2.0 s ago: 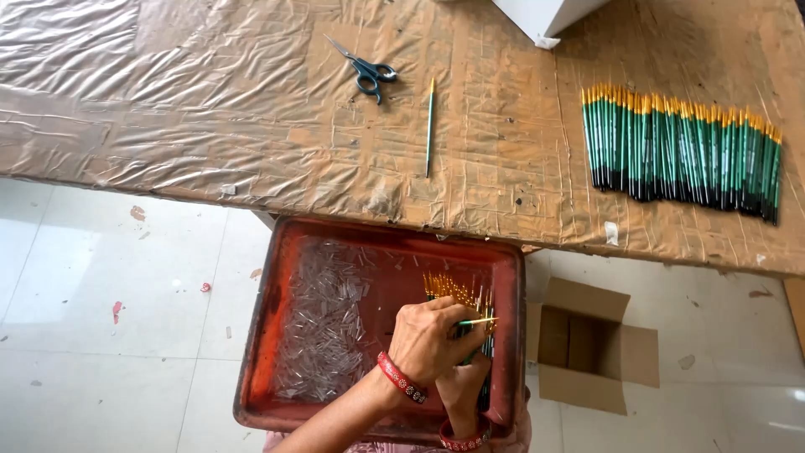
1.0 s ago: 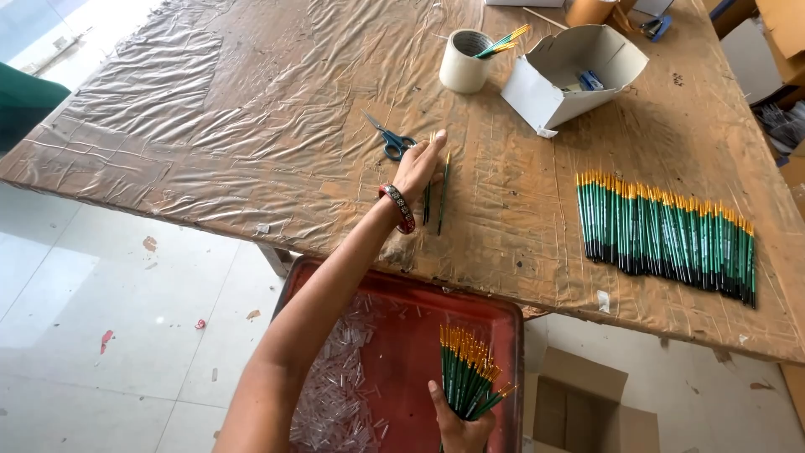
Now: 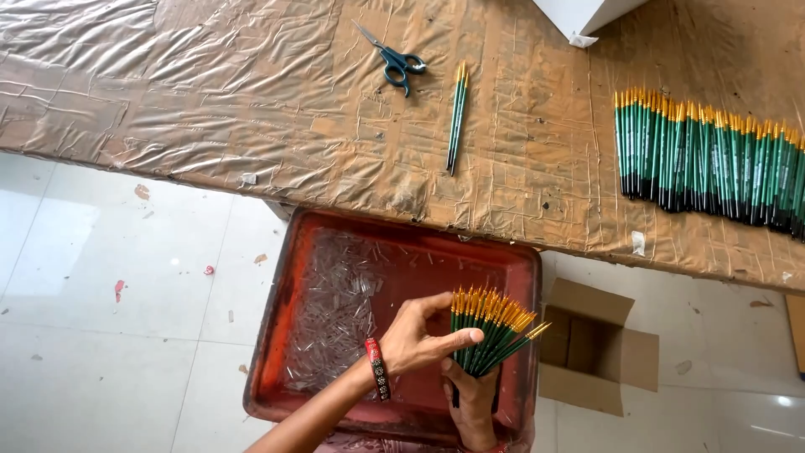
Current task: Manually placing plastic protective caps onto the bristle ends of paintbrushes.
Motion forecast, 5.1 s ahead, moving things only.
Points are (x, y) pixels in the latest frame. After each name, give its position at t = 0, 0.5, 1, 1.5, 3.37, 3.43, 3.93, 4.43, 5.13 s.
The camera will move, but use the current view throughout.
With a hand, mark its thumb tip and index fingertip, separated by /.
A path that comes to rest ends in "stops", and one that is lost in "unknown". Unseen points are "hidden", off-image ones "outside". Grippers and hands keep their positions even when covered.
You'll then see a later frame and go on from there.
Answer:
bundle of green paintbrushes: (484, 337) (477, 337) (479, 337) (475, 337) (471, 332) (469, 328) (461, 321) (460, 321) (470, 324)
left hand: (475, 331)/(473, 304) (471, 324)/(465, 311) (468, 312)/(449, 312) (466, 312)/(458, 301) (463, 204)/(455, 204) (466, 229)/(459, 229) unknown
right hand: (444, 359)/(457, 349) (438, 358)/(453, 345) (440, 357)/(455, 343) (437, 360)/(451, 348) (438, 349)/(444, 351) (436, 347)/(442, 349) (425, 340)/(433, 341) (424, 341)/(430, 345) (433, 343)/(443, 339)

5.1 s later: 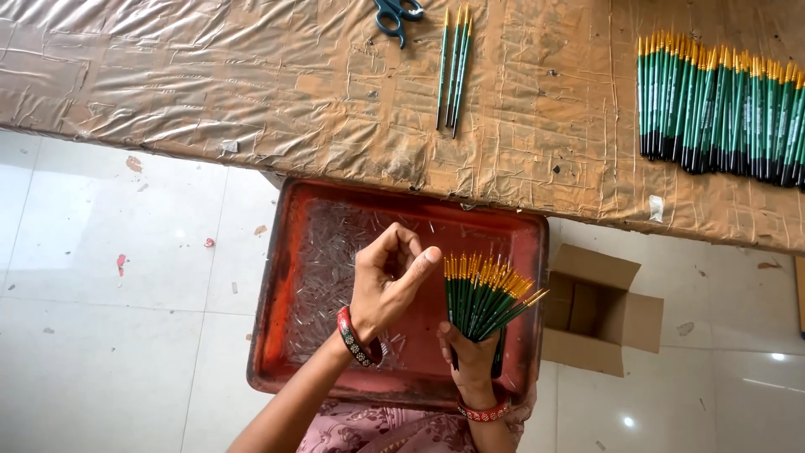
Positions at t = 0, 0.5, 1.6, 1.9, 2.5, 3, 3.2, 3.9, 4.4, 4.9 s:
bundle of green paintbrushes: (482, 302) (487, 307) (476, 307) (474, 305) (488, 306) (493, 316) (492, 315) (482, 307) (493, 302) (510, 302)
pair of green paintbrushes: hidden hidden (438, 253) (451, 274) (473, 306) (465, 302) (464, 302) (445, 288) (422, 89) (432, 83)
left hand: (434, 250)/(419, 263) (468, 289)/(461, 273) (440, 233)/(436, 231) (456, 258)/(463, 260) (496, 311)/(493, 303) (492, 305)/(483, 291) (488, 301)/(477, 296) (446, 258)/(458, 268) outside/(455, 3) (428, 189)/(445, 186)
right hand: (443, 321)/(454, 317) (449, 328)/(459, 319) (437, 325)/(446, 325) (436, 322)/(445, 321) (448, 324)/(462, 311) (449, 322)/(464, 311) (448, 324)/(461, 314) (440, 321)/(448, 321) (453, 310)/(461, 318) (460, 317)/(475, 310)

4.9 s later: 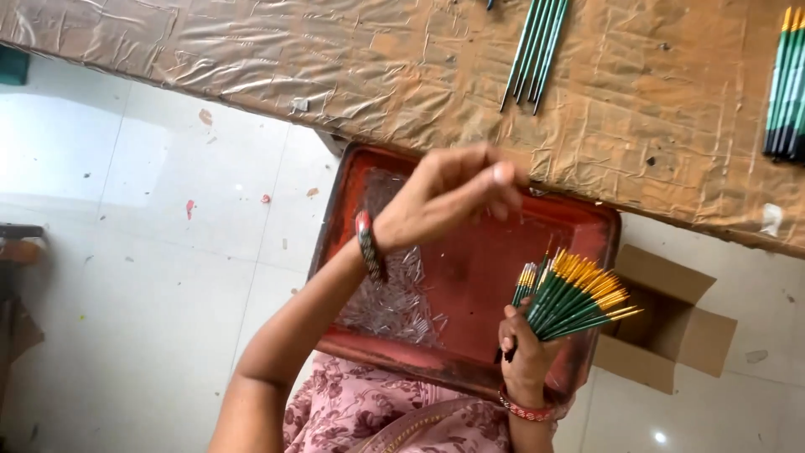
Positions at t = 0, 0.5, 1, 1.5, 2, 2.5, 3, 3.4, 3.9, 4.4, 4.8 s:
bundle of green paintbrushes: (566, 302) (591, 307) (556, 304) (563, 303) (579, 325) (578, 327) (576, 325) (543, 315) (575, 324) (578, 324) (566, 310)
green paintbrush: hidden hidden hidden hidden hidden hidden hidden hidden hidden (527, 306) (482, 313)
left hand: (501, 171)/(518, 169) (422, 229)/(407, 224) (416, 229)/(417, 232) (402, 231)/(406, 232) (502, 256)/(516, 251) (507, 241)/(527, 241) (509, 245)/(526, 245) (498, 250)/(501, 243) (509, 246)/(524, 246) (521, 253)/(531, 255) (513, 274)/(510, 250)
right hand: (509, 311)/(526, 305) (544, 307)/(547, 307) (514, 310)/(517, 311) (521, 305)/(521, 302) (521, 323)/(526, 317) (513, 327)/(521, 319) (510, 326)/(520, 317) (514, 308)/(517, 307) (518, 321)/(524, 317) (518, 318)/(527, 312) (530, 299)/(547, 304)

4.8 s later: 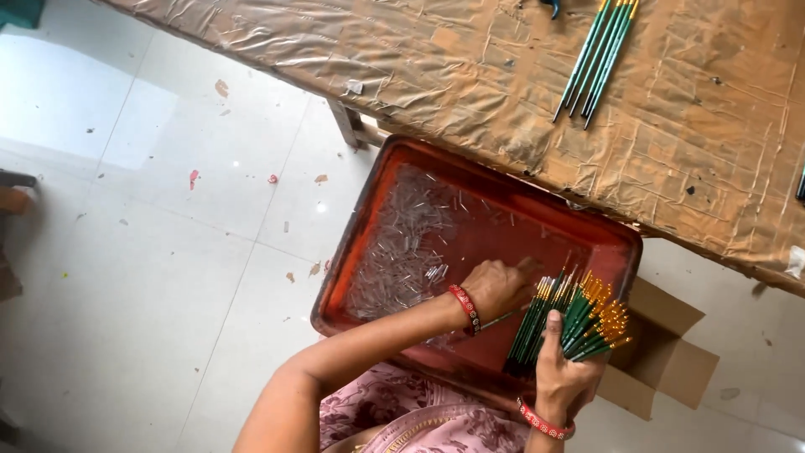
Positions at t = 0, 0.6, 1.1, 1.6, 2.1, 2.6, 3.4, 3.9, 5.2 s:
bundle of green paintbrushes: (587, 327) (532, 316) (579, 315) (604, 330) (607, 342) (612, 348) (626, 339) (640, 351) (539, 317)
green paintbrush: (496, 321) (483, 356) (483, 356) (483, 356) (483, 356) (483, 356) (483, 356) hidden hidden
left hand: (535, 285)/(533, 262) (444, 218)/(444, 213) (463, 234)/(463, 236) (528, 266)/(534, 262) (540, 258)/(539, 243) (566, 251)/(585, 253) (511, 330)/(509, 287) (466, 353)/(466, 350) (424, 223)/(428, 221)
right hand: (553, 313)/(568, 319) (500, 322)/(492, 323) (541, 315)/(537, 311) (555, 326)/(556, 323) (550, 332)/(550, 330) (546, 336)/(552, 332) (585, 318)/(579, 326) (600, 323)/(594, 333) (505, 325)/(496, 325)

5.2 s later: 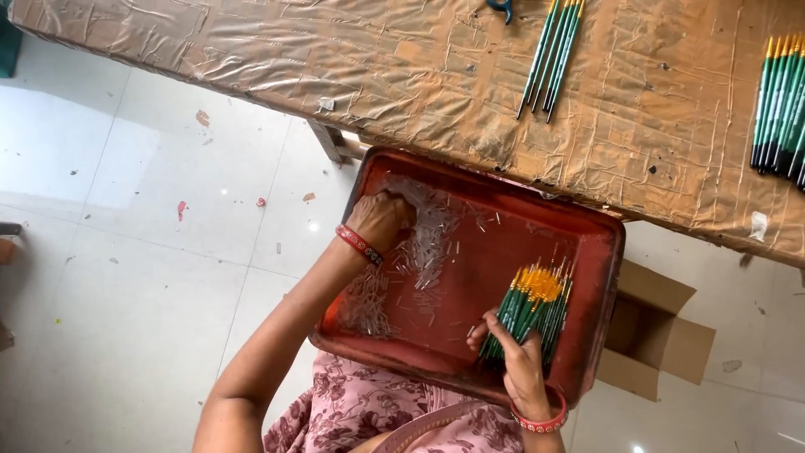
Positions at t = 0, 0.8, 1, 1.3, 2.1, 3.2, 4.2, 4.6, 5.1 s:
bundle of green paintbrushes: (526, 306) (573, 302) (595, 302) (604, 306) (589, 298) (548, 312) (573, 328) (584, 316) (583, 325)
green paintbrush: hidden hidden hidden hidden hidden hidden (529, 301) (522, 277) (506, 308)
left hand: (406, 226)/(410, 224) (436, 252)/(438, 245) (440, 256)/(444, 252) (429, 248)/(424, 252) (461, 264)/(469, 256) (512, 258)/(515, 251) (526, 259)/(531, 260) (507, 271)/(507, 258) (529, 246)/(543, 250)
right hand: (494, 318)/(485, 319) (534, 299)/(525, 298) (557, 297)/(554, 294) (560, 300)/(557, 289) (549, 291)/(550, 288) (519, 310)/(521, 310) (522, 320)/(526, 321) (552, 303)/(558, 305) (529, 324)/(536, 316)

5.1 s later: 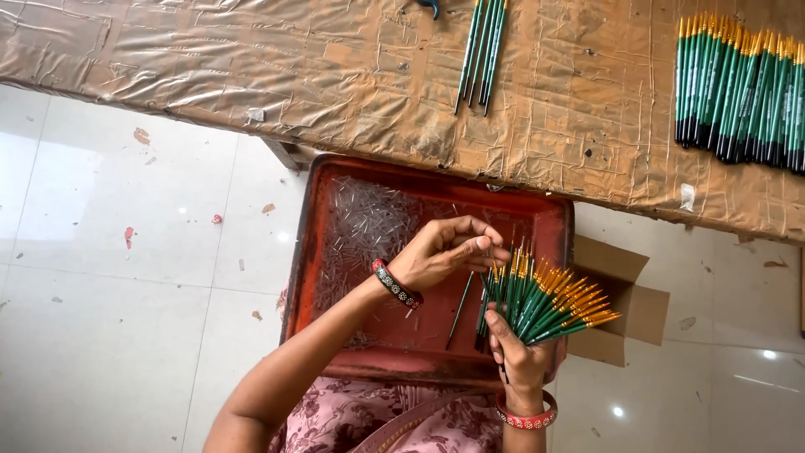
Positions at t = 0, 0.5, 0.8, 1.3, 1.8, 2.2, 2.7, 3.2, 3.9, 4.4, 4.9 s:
bundle of green paintbrushes: (543, 310) (540, 310) (508, 314) (492, 300) (519, 291) (541, 293) (497, 278) (527, 277) (538, 320) (519, 316) (531, 307)
left hand: (483, 240)/(498, 241) (487, 254)/(490, 255) (457, 245)/(461, 235) (431, 234)/(433, 225) (401, 269)/(399, 255) (413, 281)/(411, 276) (410, 266)/(410, 264) (390, 257)/(398, 255) (471, 247)/(486, 244) (472, 247)/(477, 245) (473, 265)/(482, 256)
right hand: (493, 315)/(499, 305) (492, 308)/(497, 304) (479, 314)/(478, 312) (465, 317)/(461, 318) (501, 302)/(503, 297) (510, 299)/(507, 296) (484, 291)/(482, 299) (508, 279)/(502, 286) (488, 320)/(499, 313) (485, 311)/(486, 309) (492, 308)/(491, 301)

